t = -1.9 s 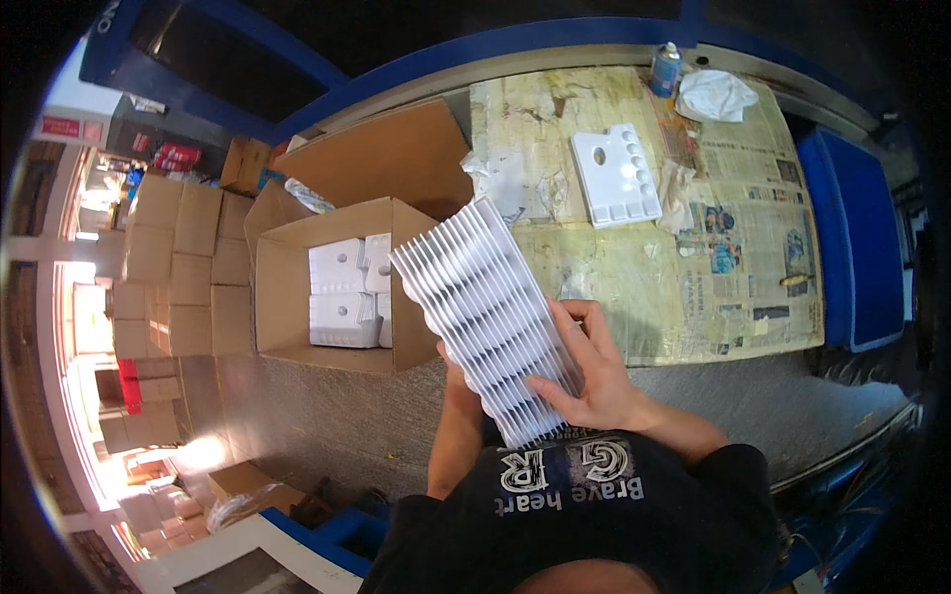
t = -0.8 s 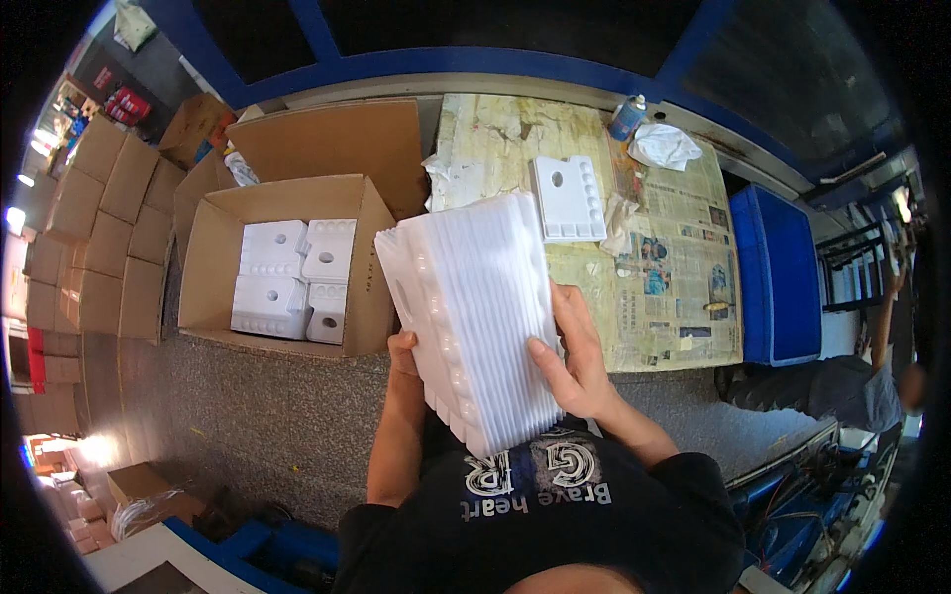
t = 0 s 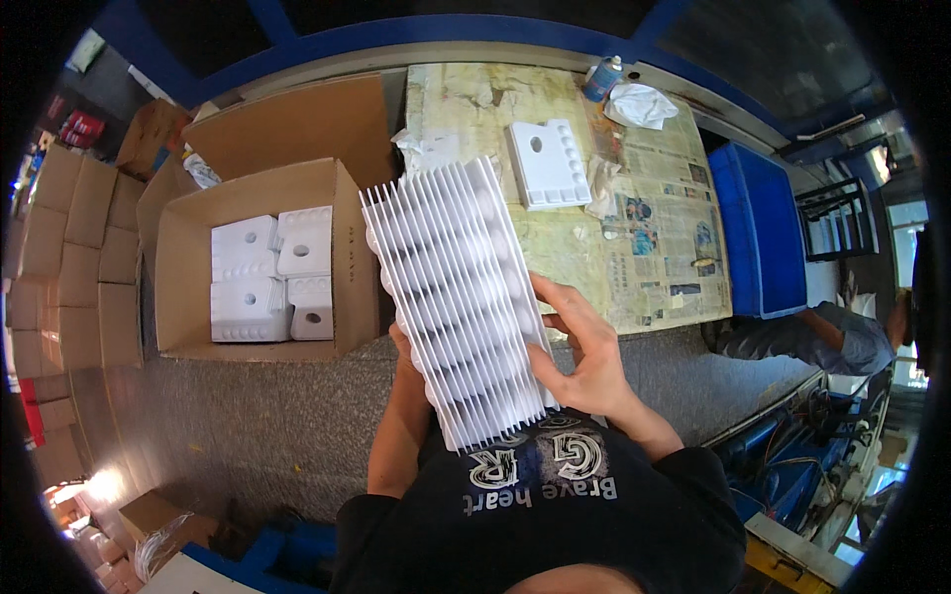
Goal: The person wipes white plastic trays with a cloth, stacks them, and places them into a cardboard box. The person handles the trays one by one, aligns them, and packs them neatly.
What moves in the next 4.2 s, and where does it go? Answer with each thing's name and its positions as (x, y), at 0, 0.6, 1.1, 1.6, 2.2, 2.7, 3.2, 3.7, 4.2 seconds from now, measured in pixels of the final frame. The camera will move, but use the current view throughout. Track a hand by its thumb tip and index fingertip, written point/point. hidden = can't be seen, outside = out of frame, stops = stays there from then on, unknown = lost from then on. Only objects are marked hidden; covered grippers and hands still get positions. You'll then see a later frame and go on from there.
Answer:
stack of white plastic trays: (464, 301) (463, 298) (469, 296) (470, 293) (470, 294) (479, 297) (494, 298) (551, 275) (640, 261)
stack of white plastic trays: hidden hidden hidden hidden hidden hidden hidden (470, 310) (496, 294)
left hand: (417, 322)/(446, 284) (410, 310)/(442, 274) (410, 306)/(444, 272) (413, 303)/(448, 272) (412, 304)/(448, 272) (412, 304)/(449, 268) (415, 316)/(456, 263) (431, 330)/(458, 280) (469, 302)/(470, 289)
right hand: (535, 346)/(534, 277) (535, 353)/(518, 341) (527, 357)/(526, 337) (552, 338)/(541, 307) (545, 355)/(529, 342) (529, 359)/(523, 339) (534, 379)/(532, 357) (523, 334)/(601, 262) (633, 293)/(675, 261)

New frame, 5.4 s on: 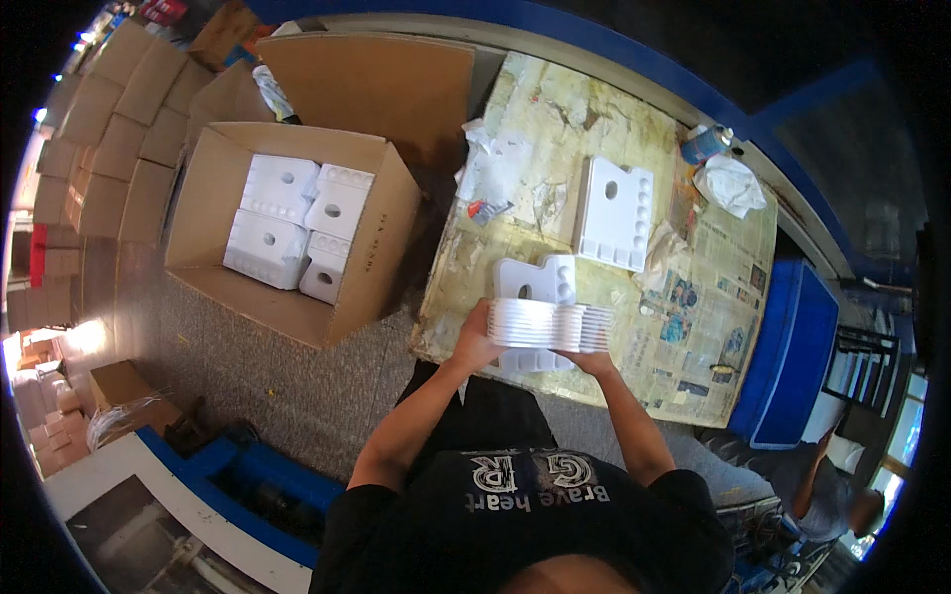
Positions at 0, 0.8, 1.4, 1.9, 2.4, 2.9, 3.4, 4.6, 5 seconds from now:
stack of white plastic trays: (547, 325) (257, 241) (353, 281) (371, 284) (377, 281) (358, 272) (365, 269) stops
left hand: (516, 337)/(502, 307) (220, 265)/(190, 222) (65, 316)/(61, 285) (58, 353)/(38, 329) (63, 406)/(38, 389) (56, 416)/(35, 400) (66, 426)/(40, 411) (60, 417)/(51, 415) (66, 418)/(48, 408)
right hand: (556, 347)/(568, 315) (240, 261)/(219, 167) (343, 283)/(377, 275) (373, 288)/(399, 285) (383, 293)/(422, 282) (321, 283)/(324, 274) (302, 292)/(317, 287) (324, 285)/(330, 268) (329, 286)/(325, 262)

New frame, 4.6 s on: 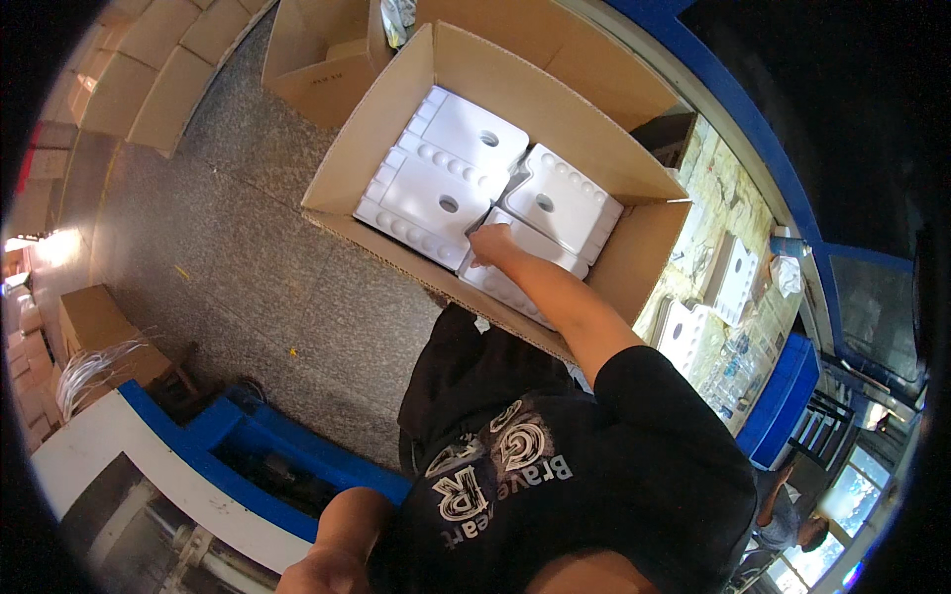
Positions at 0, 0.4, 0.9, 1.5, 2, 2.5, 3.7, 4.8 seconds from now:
stack of white plastic trays: (679, 336) (679, 336) (679, 336) (656, 339) (676, 344) (594, 543) (515, 569) (478, 572)
right hand: (476, 269)/(483, 250) (483, 271)/(477, 242) (634, 321)/(643, 308) (654, 348)/(673, 336) (679, 360)/(678, 337) (613, 542)/(616, 462) (536, 532)/(542, 504) (558, 461)/(548, 451)

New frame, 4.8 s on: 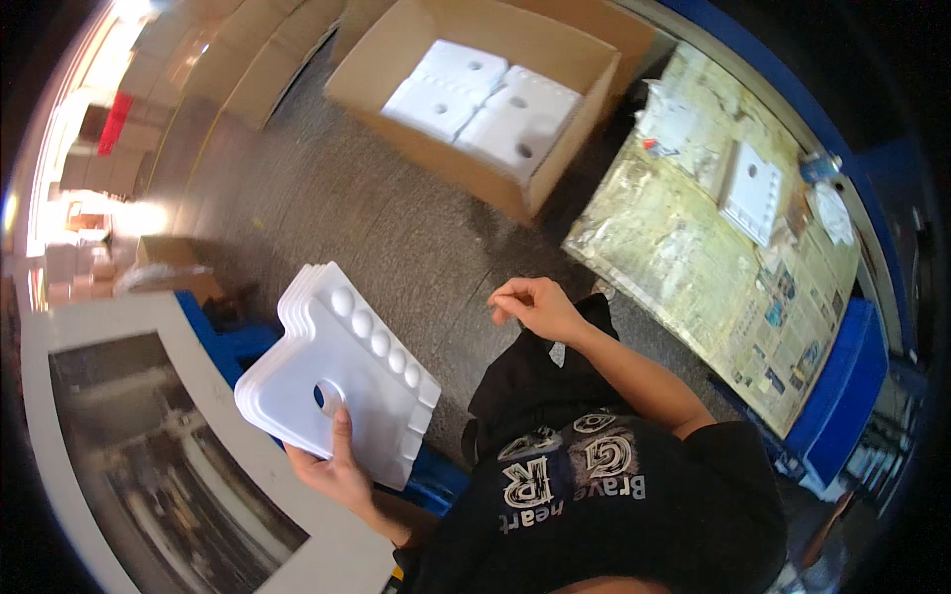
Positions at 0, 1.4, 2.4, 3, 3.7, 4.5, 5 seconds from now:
stack of white plastic trays: (342, 379) (735, 206) (661, 219) (279, 221) (273, 119) (269, 105) (230, 127)
stack of white plastic trays: (750, 193) (750, 193) (710, 218) (281, 177) (296, 66) (277, 4) (440, 79)
stack of white plastic trays: hidden hidden hidden hidden hidden (280, 81) (248, 102)
left hand: (339, 412)/(298, 404) (738, 193)/(718, 195) (642, 252)/(636, 184) (302, 209)/(317, 195) (296, 99)/(312, 83) (288, 68)/(303, 55) (253, 87)/(255, 84)
right hand: (499, 308)/(493, 301) (756, 208)/(751, 218) (681, 283)/(699, 250) (274, 174)/(259, 141) (292, 65)/(288, 54) (276, 38)/outside (451, 85)/(477, 63)

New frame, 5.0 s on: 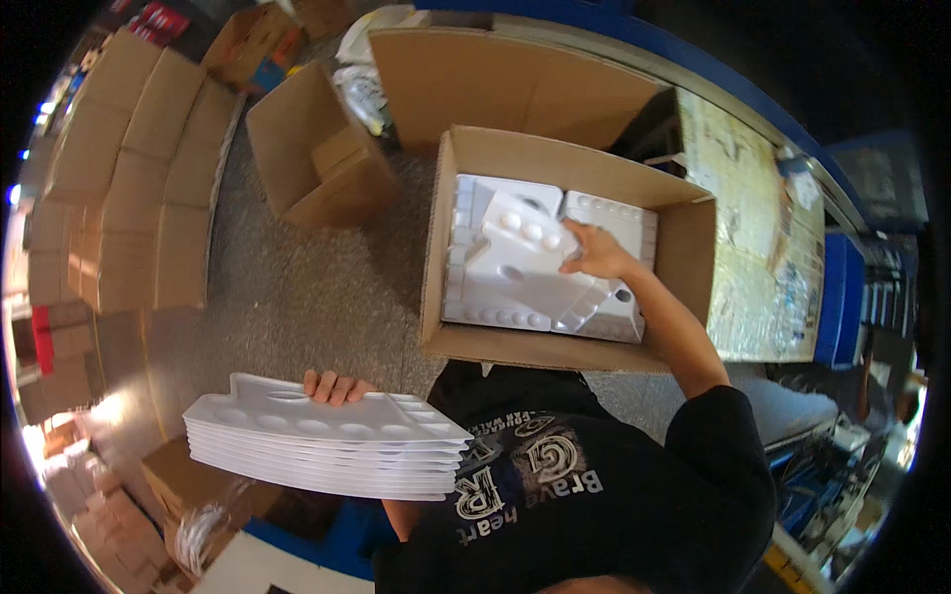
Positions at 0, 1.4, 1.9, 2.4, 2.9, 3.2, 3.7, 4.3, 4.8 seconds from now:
stack of white plastic trays: (327, 468) (361, 376) (376, 373) (371, 385) (378, 376) (384, 379) (383, 394) (428, 456) (421, 458)
stack of white plastic trays: (532, 260) (506, 289) stops
stack of white plastic trays: (327, 428) (376, 352) (390, 350) (382, 350) (362, 364) (371, 342) (557, 201) (499, 226) (506, 225)
left hand: (302, 395)/(310, 394) (336, 330)/(359, 323) (363, 324)/(382, 312) (360, 322)/(378, 303) (348, 325)/(369, 307) (358, 328)/(378, 312) (346, 373)/(347, 364) (382, 453)/(382, 451) (380, 451)/(379, 448)
right hand: (562, 274)/(561, 222) (485, 293)/(472, 273) (474, 413)/(450, 374) (455, 439)/(432, 417) (441, 415)/(435, 345) (449, 398)/(459, 338) (591, 216)/(585, 174) (513, 213)/(505, 186) (544, 240)/(565, 225)

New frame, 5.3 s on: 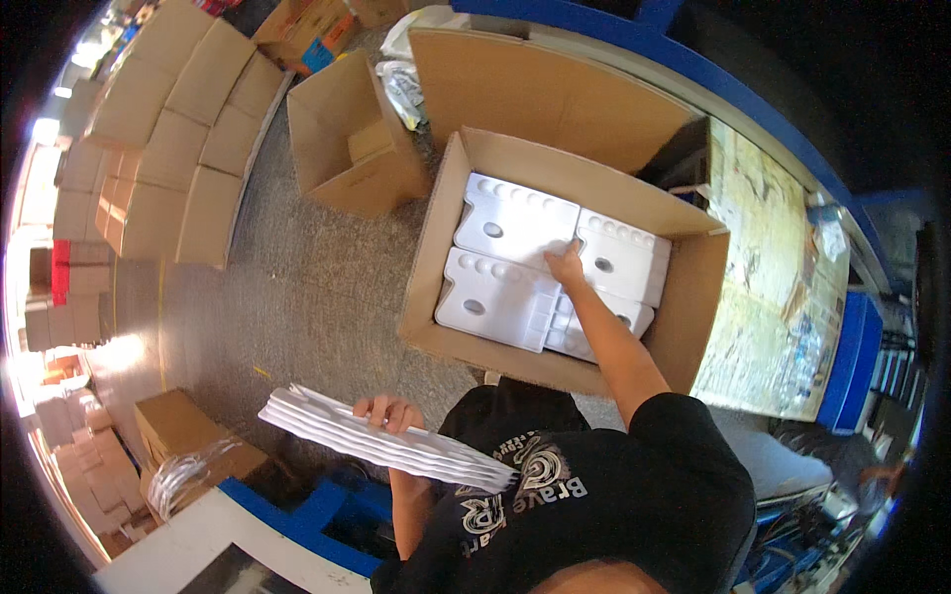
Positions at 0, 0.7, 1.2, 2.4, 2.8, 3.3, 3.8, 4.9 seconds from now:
stack of white plastic trays: (386, 441) (545, 523) (712, 556) (807, 420) (793, 461) (789, 467) (800, 435) (841, 401)
stack of white plastic trays: (517, 223) (574, 357) hidden hidden hidden hidden hidden hidden
single white plastic tray: hidden hidden hidden (826, 340) (826, 340) (825, 336) (862, 366) hidden
left hand: (351, 416)/(353, 418) (506, 489)/(537, 470) (709, 524)/(718, 518) (812, 397)/(810, 404) (789, 440)/(792, 446) (784, 453)/(786, 457) (799, 415)/(803, 422) (842, 392)/(842, 399)
right hand: (542, 250)/(577, 236) (549, 589)/(575, 552) outside/(723, 581) (850, 414)/(850, 409) (788, 392)/(787, 391) (799, 338)/(795, 344) (838, 360)/(832, 359) (819, 413)/(820, 400)

